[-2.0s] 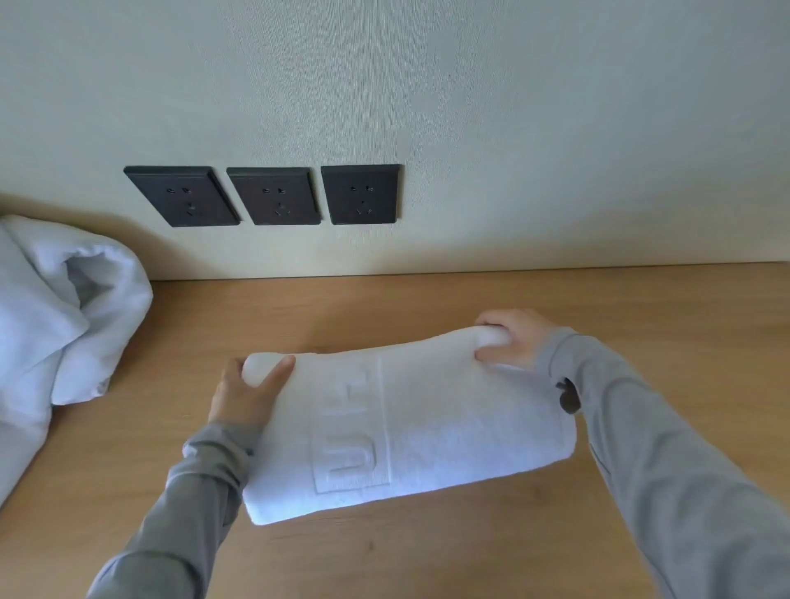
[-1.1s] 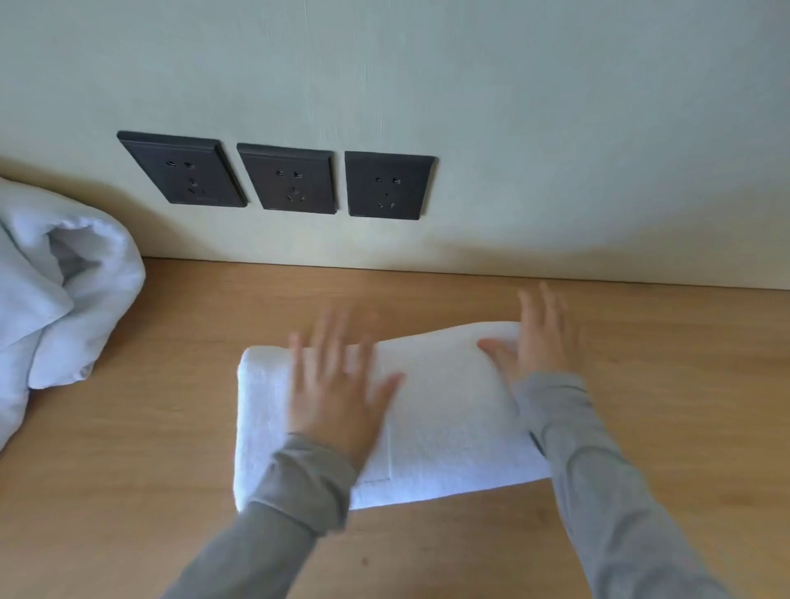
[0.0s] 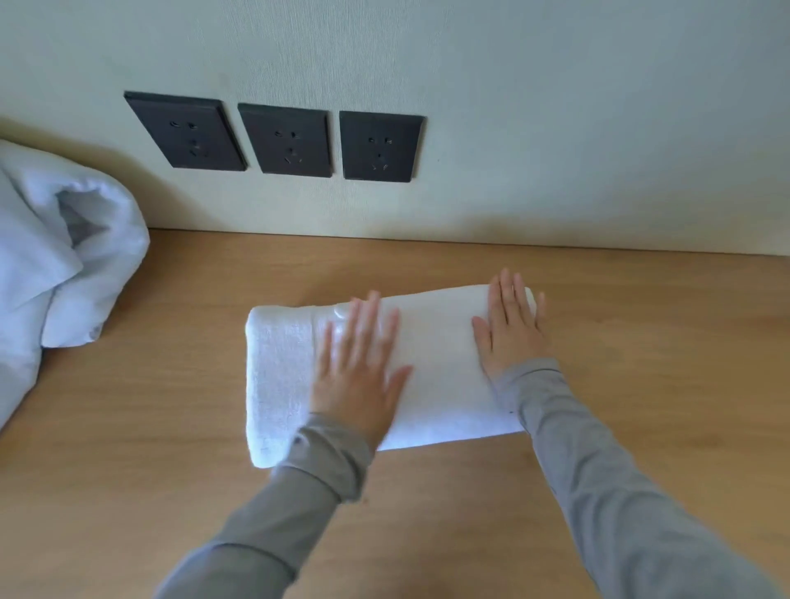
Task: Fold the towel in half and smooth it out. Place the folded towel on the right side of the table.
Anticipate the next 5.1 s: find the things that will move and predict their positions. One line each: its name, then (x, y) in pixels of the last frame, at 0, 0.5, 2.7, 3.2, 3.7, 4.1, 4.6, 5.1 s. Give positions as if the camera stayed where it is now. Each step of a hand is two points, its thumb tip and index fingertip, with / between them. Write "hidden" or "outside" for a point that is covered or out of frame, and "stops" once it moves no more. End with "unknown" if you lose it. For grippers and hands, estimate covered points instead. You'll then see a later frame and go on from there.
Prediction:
white towel with embossed letters: (401, 371) (412, 374) (666, 328) (708, 308) (742, 292) (759, 290) stops
left hand: (400, 361)/(384, 312) (420, 382)/(412, 330) (625, 328)/(607, 339) unknown
right hand: (483, 315)/(499, 278) (443, 360)/(459, 315) unknown

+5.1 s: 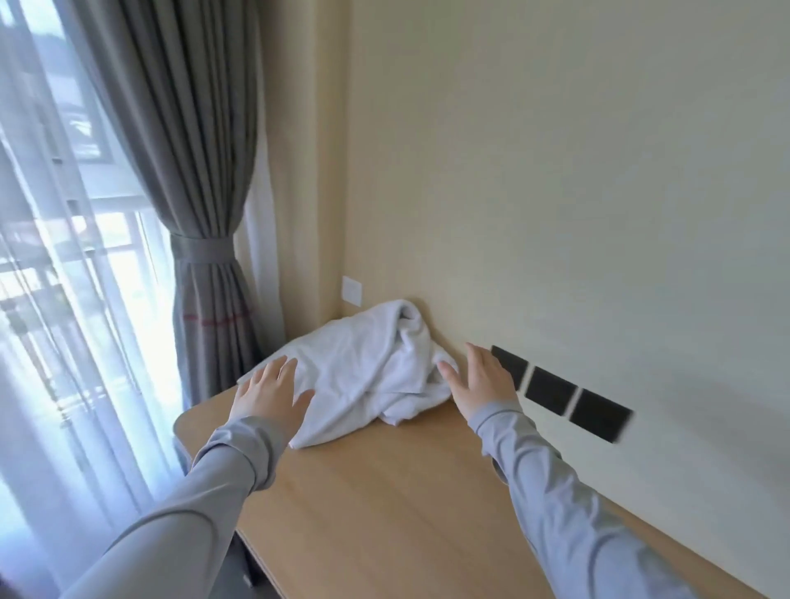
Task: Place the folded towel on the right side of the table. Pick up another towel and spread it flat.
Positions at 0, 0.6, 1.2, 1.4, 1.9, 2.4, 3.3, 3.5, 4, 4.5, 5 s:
plain white towel: (346, 371) (346, 371) (336, 369) (339, 367) (339, 337) (406, 301) (535, 591) (529, 589) (533, 589) (534, 583) outside
left hand: (311, 382)/(293, 350) (261, 347)/(256, 338) (302, 331)/(299, 332) (313, 330)/(308, 336) (330, 290)/(335, 308) (372, 234)/(371, 244) (485, 509)/(463, 481) (456, 526)/(429, 527) (481, 504)/(468, 511) (427, 438)/(411, 433) (416, 469)/(395, 463)
right hand: (442, 361)/(465, 342) (384, 369)/(397, 364) (379, 330)/(392, 331) (365, 318)/(373, 317) (367, 275)/(369, 269) (459, 258)/(460, 254) outside outside outside outside outside

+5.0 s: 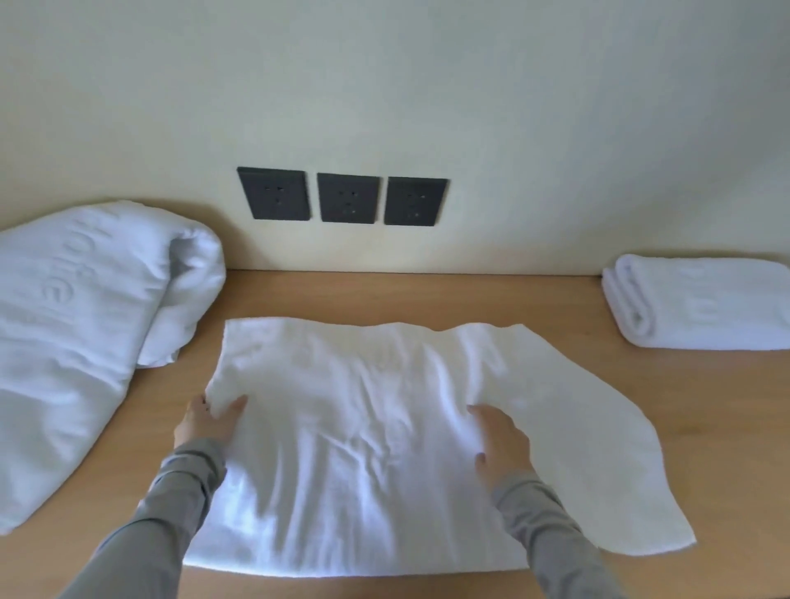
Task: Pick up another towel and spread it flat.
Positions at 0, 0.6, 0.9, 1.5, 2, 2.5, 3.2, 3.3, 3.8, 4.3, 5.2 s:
plain white towel: (413, 445) (359, 449) (363, 443) (371, 439) (369, 440) (362, 444) (352, 462) (352, 463) (388, 414) (396, 379) hidden
left hand: (244, 397)/(212, 404) (259, 360)/(244, 342) (278, 370)/(242, 341) (278, 330)/(289, 329) (275, 336)/(284, 337) (279, 346)/(284, 335) (273, 373)/(256, 352) (278, 380)/(260, 363) (223, 425)/(220, 419) (177, 298)/(154, 295) unknown
right hand: (480, 442)/(471, 396) (314, 343)/(312, 319) (278, 327)/(280, 320) (295, 329)/(295, 337) (283, 344)/(285, 338) (295, 343)/(298, 336) (286, 326)/(292, 320) (287, 321)/(293, 317) (373, 225)/(377, 219) (489, 143)/(508, 136) unknown

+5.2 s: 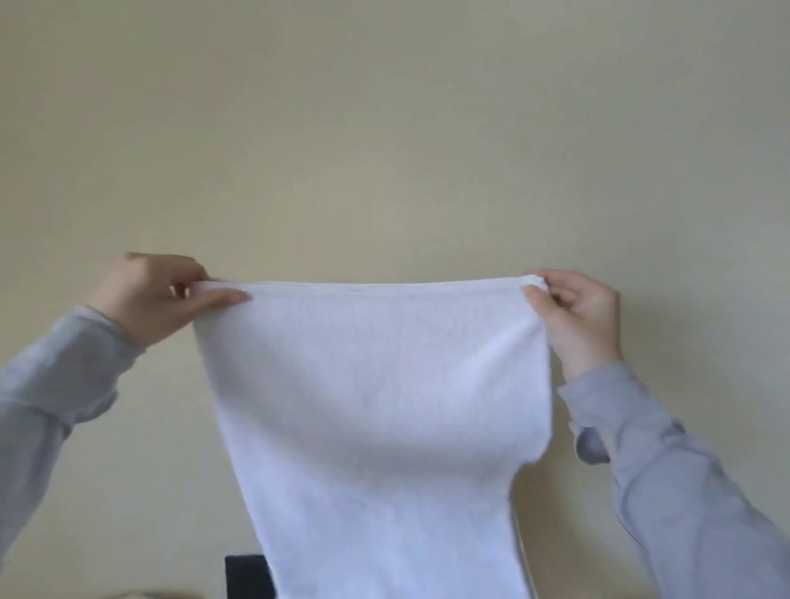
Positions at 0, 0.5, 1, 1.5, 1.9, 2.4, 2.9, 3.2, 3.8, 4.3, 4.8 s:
plain white towel: (389, 469) (495, 526) (548, 554) (554, 537) (530, 517) (484, 490) (560, 468) (659, 460) outside outside outside
left hand: (239, 297)/(193, 306) (221, 325)/(216, 331) (467, 496)/(474, 507) (480, 496)/(497, 521) (384, 364)/(384, 375) (356, 298)/(346, 317) (428, 281)/(409, 313) (514, 317)/(472, 371) outside outside outside
right hand: (530, 286)/(533, 274) (581, 319)/(587, 304) (555, 323)/(549, 307) (584, 321)/(579, 306) (670, 313)/(673, 298) (637, 320)/(649, 308) (757, 275)/(767, 261) (781, 219)/(780, 200) (402, 548)/(392, 538) outside outside

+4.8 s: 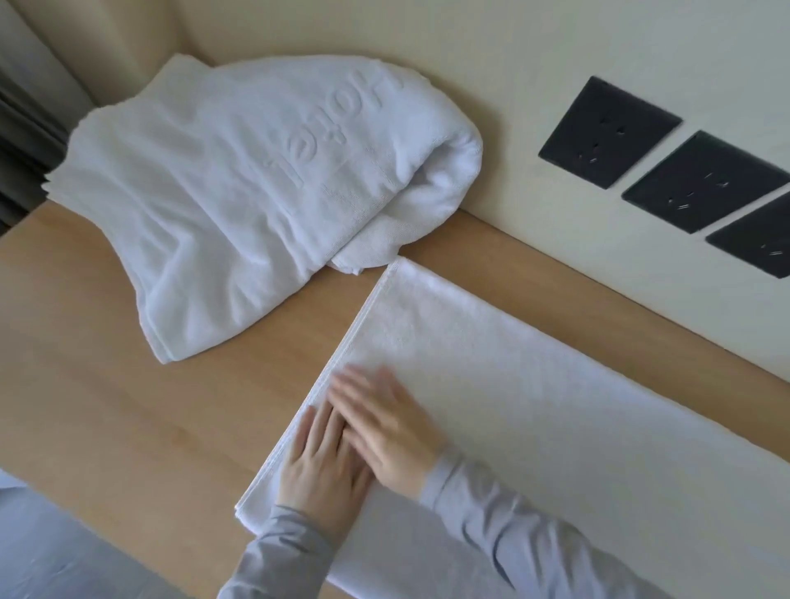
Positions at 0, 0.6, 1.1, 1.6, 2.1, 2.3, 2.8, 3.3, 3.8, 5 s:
plain white towel: (555, 463) (552, 486) (541, 494) (544, 503) (553, 500) (553, 485) (558, 501) (554, 510) (601, 535) (628, 547)
left hand: (370, 438)/(353, 418) (370, 447)/(348, 392) (372, 448)/(349, 390) (487, 507)/(447, 447) (523, 515)/(484, 453) (604, 552)/(561, 486) (601, 551)/(561, 481) (604, 555)/(565, 483) outside/(704, 555) outside/(704, 553)
right hand: (346, 422)/(334, 384) (388, 376)/(396, 326) (564, 358)/(574, 324) (539, 513)/(526, 459) (634, 501)/(637, 449) outside/(573, 541) outside outside outside outside

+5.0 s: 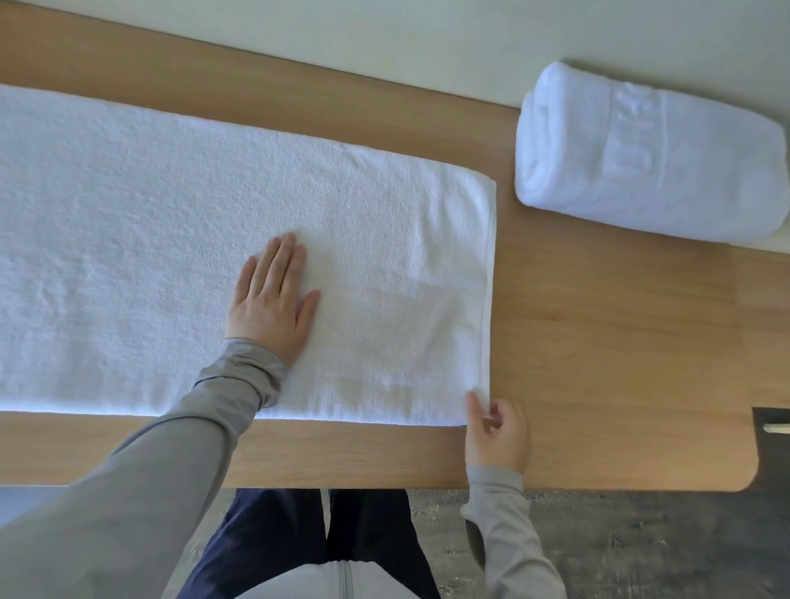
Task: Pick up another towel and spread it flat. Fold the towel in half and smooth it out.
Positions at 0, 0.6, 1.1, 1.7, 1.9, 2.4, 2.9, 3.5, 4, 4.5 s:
plain white towel: (210, 266) (215, 265) (221, 278) (217, 295) (216, 302) (213, 290) (204, 286) (207, 284) (207, 284) (220, 279)
left hand: (314, 288)/(295, 247) (305, 288)/(294, 251) (313, 289)/(295, 251) (316, 283)/(295, 250) (315, 283)/(295, 248) (313, 279)/(298, 249) (310, 275)/(295, 254) (314, 282)/(295, 232) (288, 368)/(210, 416) (408, 373)/(393, 405)
right hand: (466, 395)/(476, 416) (305, 335)/(311, 297) (443, 301)/(467, 270) (445, 200)/(453, 164) (435, 191)/(464, 155) (422, 254)/(440, 223) (433, 371)/(471, 336) (447, 364)/(447, 347) (470, 207)/(462, 171) (445, 177)/(460, 162)

